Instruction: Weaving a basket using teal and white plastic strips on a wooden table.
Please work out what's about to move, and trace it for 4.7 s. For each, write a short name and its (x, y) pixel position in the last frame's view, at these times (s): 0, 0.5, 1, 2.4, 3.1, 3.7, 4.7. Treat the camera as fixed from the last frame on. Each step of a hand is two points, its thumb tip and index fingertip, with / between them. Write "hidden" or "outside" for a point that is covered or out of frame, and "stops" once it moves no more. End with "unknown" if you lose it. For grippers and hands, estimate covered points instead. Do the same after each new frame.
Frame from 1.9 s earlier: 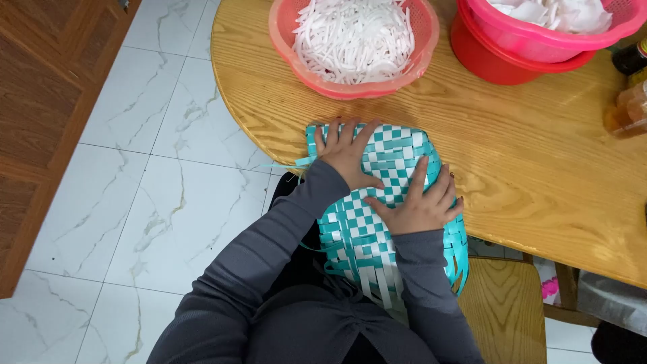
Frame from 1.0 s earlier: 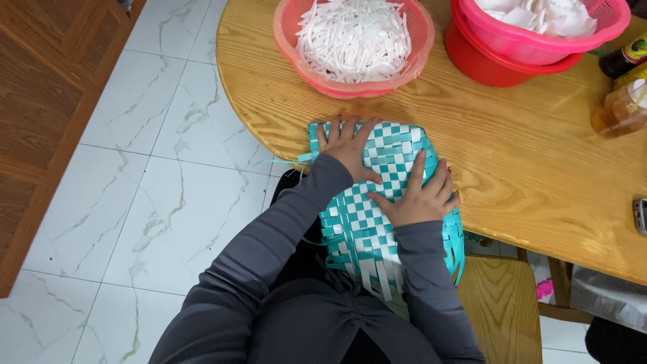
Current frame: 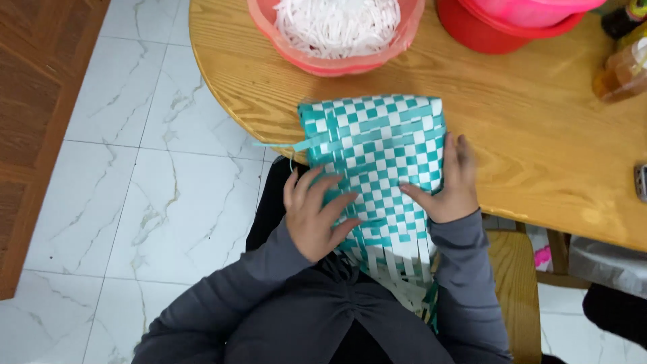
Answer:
teal and white woven plastic basket: (379, 182) (380, 173) (377, 169) (376, 168) (375, 170) (369, 166) (374, 171)
left hand: (361, 219)/(356, 195) (331, 219)/(330, 210) (325, 211)/(331, 211) (331, 204)/(330, 205) (337, 206)/(331, 201) (396, 188)/(380, 137) (393, 184)/(377, 131)
right hand: (399, 189)/(451, 133) (369, 217)/(414, 170) (366, 194)/(407, 156) (367, 192)/(410, 151) (367, 205)/(411, 157) (379, 197)/(421, 138) (381, 196)/(421, 139)

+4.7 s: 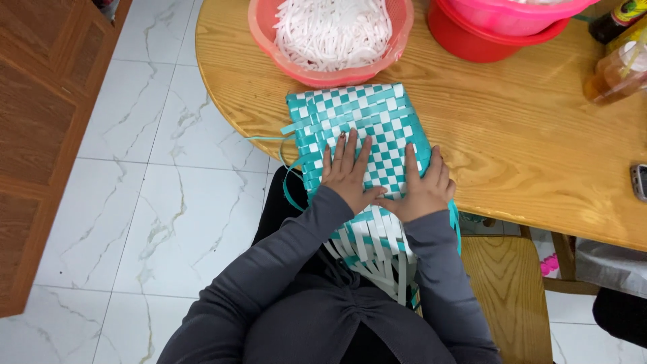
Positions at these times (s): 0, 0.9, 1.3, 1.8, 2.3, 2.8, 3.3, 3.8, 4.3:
right hand: (376, 201)/(411, 145) (387, 194)/(395, 189) (381, 196)/(392, 193) (390, 196)/(392, 194) (394, 192)/(391, 191) (383, 199)/(390, 194) (388, 201)/(391, 187) (392, 188)/(394, 183) (391, 190)/(390, 185)

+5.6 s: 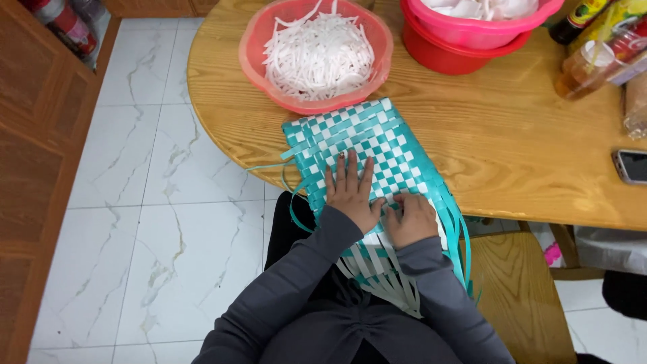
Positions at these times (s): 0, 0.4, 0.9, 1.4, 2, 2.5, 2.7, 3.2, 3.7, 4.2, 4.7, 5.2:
right hand: (387, 209)/(396, 201) (394, 203)/(394, 195) (395, 196)/(397, 192) (400, 195)/(395, 191) (401, 192)/(400, 190) (403, 194)/(401, 191) (402, 199)/(400, 193) (396, 199)/(398, 194) stops

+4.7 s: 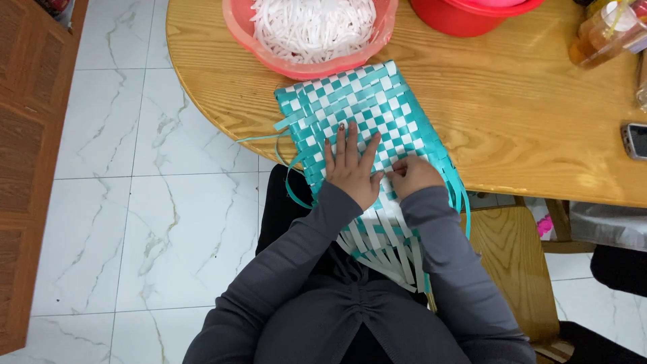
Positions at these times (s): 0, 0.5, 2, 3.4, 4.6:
left hand: (383, 171)/(380, 134) (379, 170)/(377, 129) (392, 187)/(389, 169) (385, 190)/(387, 167) (376, 180)/(375, 161)

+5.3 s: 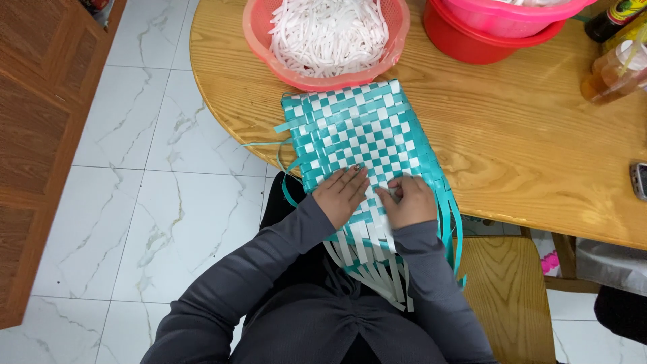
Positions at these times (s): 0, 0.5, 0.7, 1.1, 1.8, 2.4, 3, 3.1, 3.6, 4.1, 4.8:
left hand: (372, 197)/(369, 179) (342, 206)/(343, 184) (342, 203)/(343, 182) (352, 202)/(348, 179) (354, 195)/(349, 178) (355, 195)/(349, 180) (353, 195)/(349, 178) (351, 194)/(349, 178) (341, 182)/(340, 169) (339, 165)/(340, 141) (297, 124)/(296, 122)
right hand: (378, 192)/(392, 189) (369, 188)/(388, 189) (369, 188)/(389, 188) (372, 186)/(389, 188) (371, 186)/(389, 187) (373, 188)/(390, 189) (375, 187)/(389, 187) (377, 188)/(389, 187) (334, 147)/(358, 112) (335, 151)/(359, 116) (336, 154)/(362, 118)

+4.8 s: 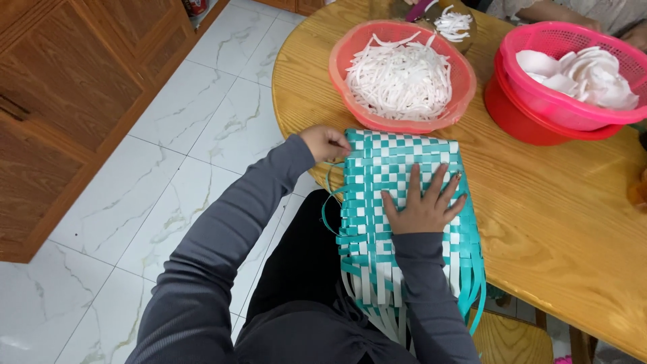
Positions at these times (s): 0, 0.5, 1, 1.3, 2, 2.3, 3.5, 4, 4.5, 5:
teal and white woven plastic basket: (406, 219) (405, 219) (405, 219) (406, 219) (407, 218) (409, 219) (544, 293) (515, 292) (500, 297) (410, 264)
left hand: (350, 153)/(349, 151) (341, 153)/(344, 152) (346, 152)/(349, 144) (357, 145)/(360, 142) (342, 156)/(338, 150) (372, 173)/(372, 156) (417, 339)/(455, 287) (422, 257)/(435, 238) (401, 164)/(455, 161) (367, 177)/(406, 180)
right hand: (382, 188)/(417, 163) (383, 188)/(415, 163) (382, 188)/(415, 164) (383, 188)/(417, 163) (386, 188)/(418, 163) (385, 189)/(419, 165) outside/(541, 332) unknown

